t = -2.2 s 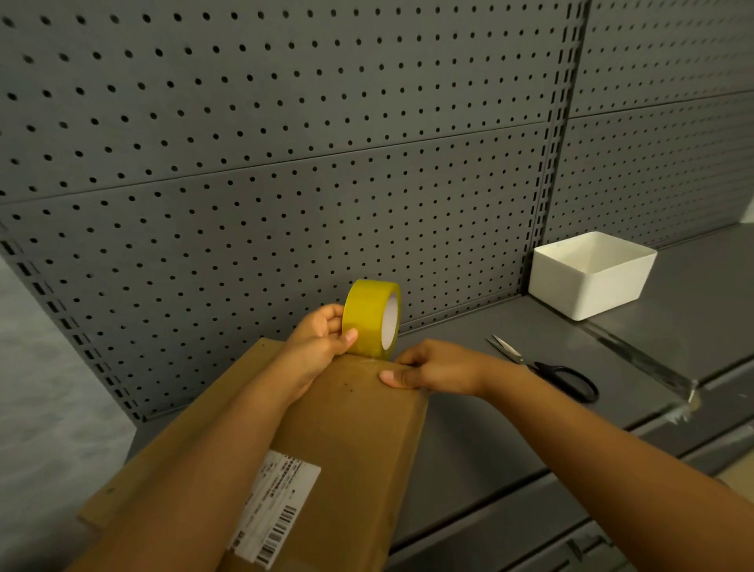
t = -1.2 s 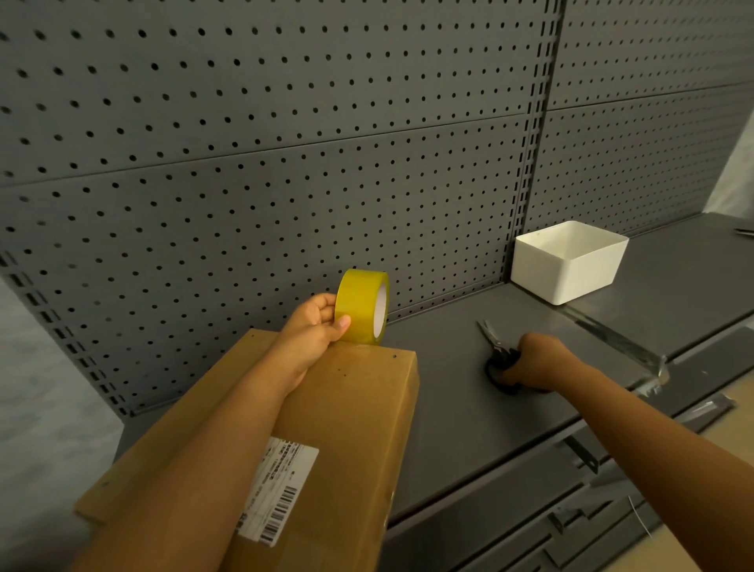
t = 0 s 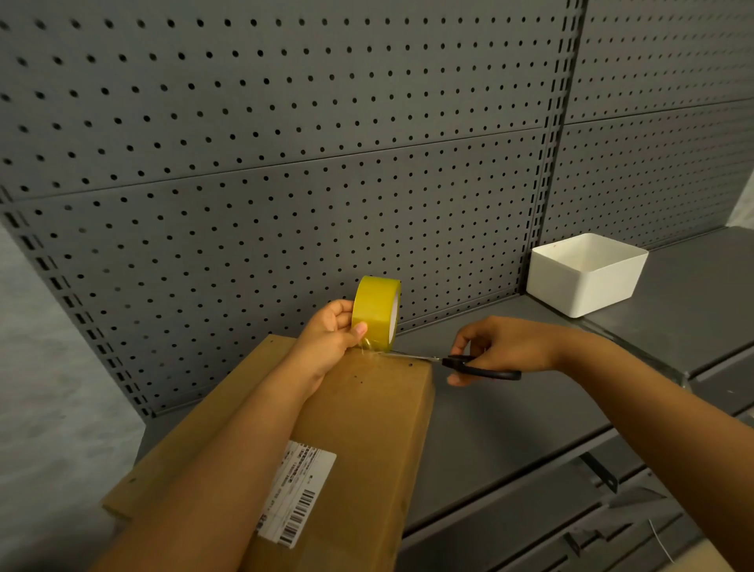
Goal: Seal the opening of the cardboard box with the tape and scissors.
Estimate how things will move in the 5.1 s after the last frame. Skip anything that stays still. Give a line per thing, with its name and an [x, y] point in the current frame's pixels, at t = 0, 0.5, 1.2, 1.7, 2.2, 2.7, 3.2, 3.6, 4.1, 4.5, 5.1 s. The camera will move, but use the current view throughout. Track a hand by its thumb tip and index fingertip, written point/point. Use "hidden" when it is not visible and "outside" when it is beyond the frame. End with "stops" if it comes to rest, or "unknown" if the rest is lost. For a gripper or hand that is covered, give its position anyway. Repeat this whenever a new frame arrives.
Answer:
yellow tape roll: [377, 313] [378, 315] [376, 312] [378, 311] [377, 313] [361, 302] [445, 315] [480, 341] [471, 341] stops
black-handled scissors: [457, 363] [457, 360] [446, 362] [418, 360] [421, 360] [451, 359] [516, 344] [531, 350] [533, 358] stops
cardboard box with label: [303, 448] [303, 448] [303, 448] [303, 448] [303, 448] [303, 448] [303, 448] [303, 448] [303, 448] [313, 453] [315, 425]
left hand: [364, 326]/[366, 308] [365, 326]/[367, 308] [364, 326]/[366, 307] [364, 326]/[366, 307] [367, 326]/[368, 307] [354, 314]/[353, 297] [437, 326]/[437, 310] [472, 350]/[483, 340] [432, 306]/[425, 301] [293, 360]/[250, 356] [332, 342]/[327, 317]
right hand: [445, 378]/[450, 366] [449, 375]/[452, 364] [436, 376]/[437, 363] [408, 379]/[413, 360] [412, 381]/[418, 362] [438, 376]/[449, 359] [510, 355]/[516, 347] [532, 360]/[531, 350] [531, 352]/[529, 331] [383, 355]/[376, 354] [389, 394]/[386, 372]

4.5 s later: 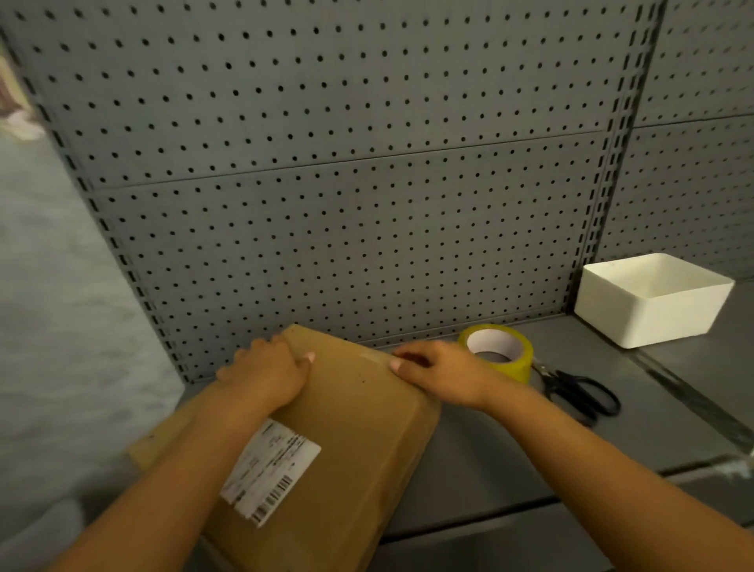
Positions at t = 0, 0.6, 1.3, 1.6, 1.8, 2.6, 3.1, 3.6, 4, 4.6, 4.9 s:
cardboard box with label: [309, 442] [316, 416] [288, 413] [292, 406] stops
left hand: [310, 351]/[276, 342] [349, 339]/[350, 314] [344, 405]/[361, 366] [349, 412]/[359, 364] [344, 410]/[361, 374] [354, 414]/[360, 362] [354, 419]/[367, 380] [357, 452]/[357, 414] [362, 453]/[369, 388] [362, 454]/[363, 375] [357, 460]/[363, 377]
right hand: [391, 359]/[388, 357] [387, 398]/[396, 376] [367, 401]/[370, 359] [379, 417]/[367, 375] [381, 413]/[376, 387] [352, 421]/[355, 366] [363, 438]/[352, 382] [369, 443]/[364, 390] [353, 438]/[351, 385] [350, 441]/[349, 374] [369, 446]/[360, 385]

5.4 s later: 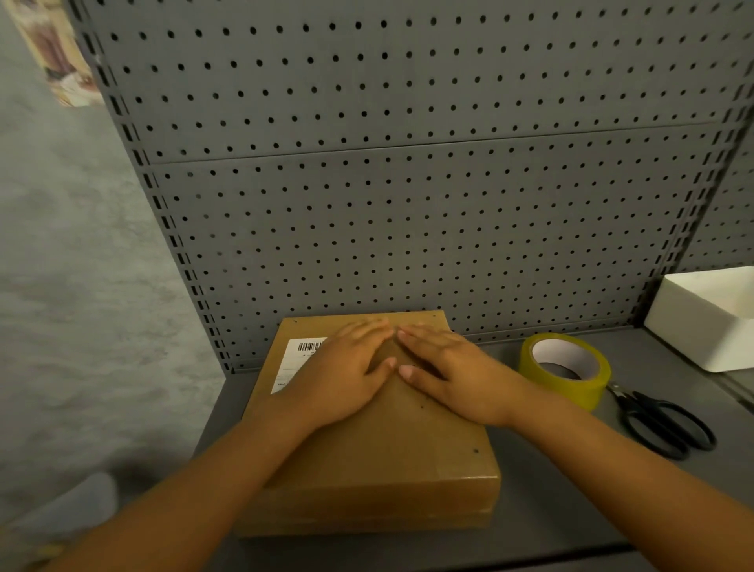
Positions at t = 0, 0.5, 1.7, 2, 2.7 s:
cardboard box with label: [365, 413] [365, 413] [365, 413] [364, 418] [396, 438]
left hand: [398, 357]/[400, 323] [399, 361]/[399, 327] [337, 354]/[326, 317] [311, 368]/[276, 336] [329, 382]/[284, 347]
right hand: [400, 370]/[394, 330] [394, 355]/[387, 323] [441, 362]/[459, 318] [429, 381]/[453, 340] [465, 380]/[484, 342]

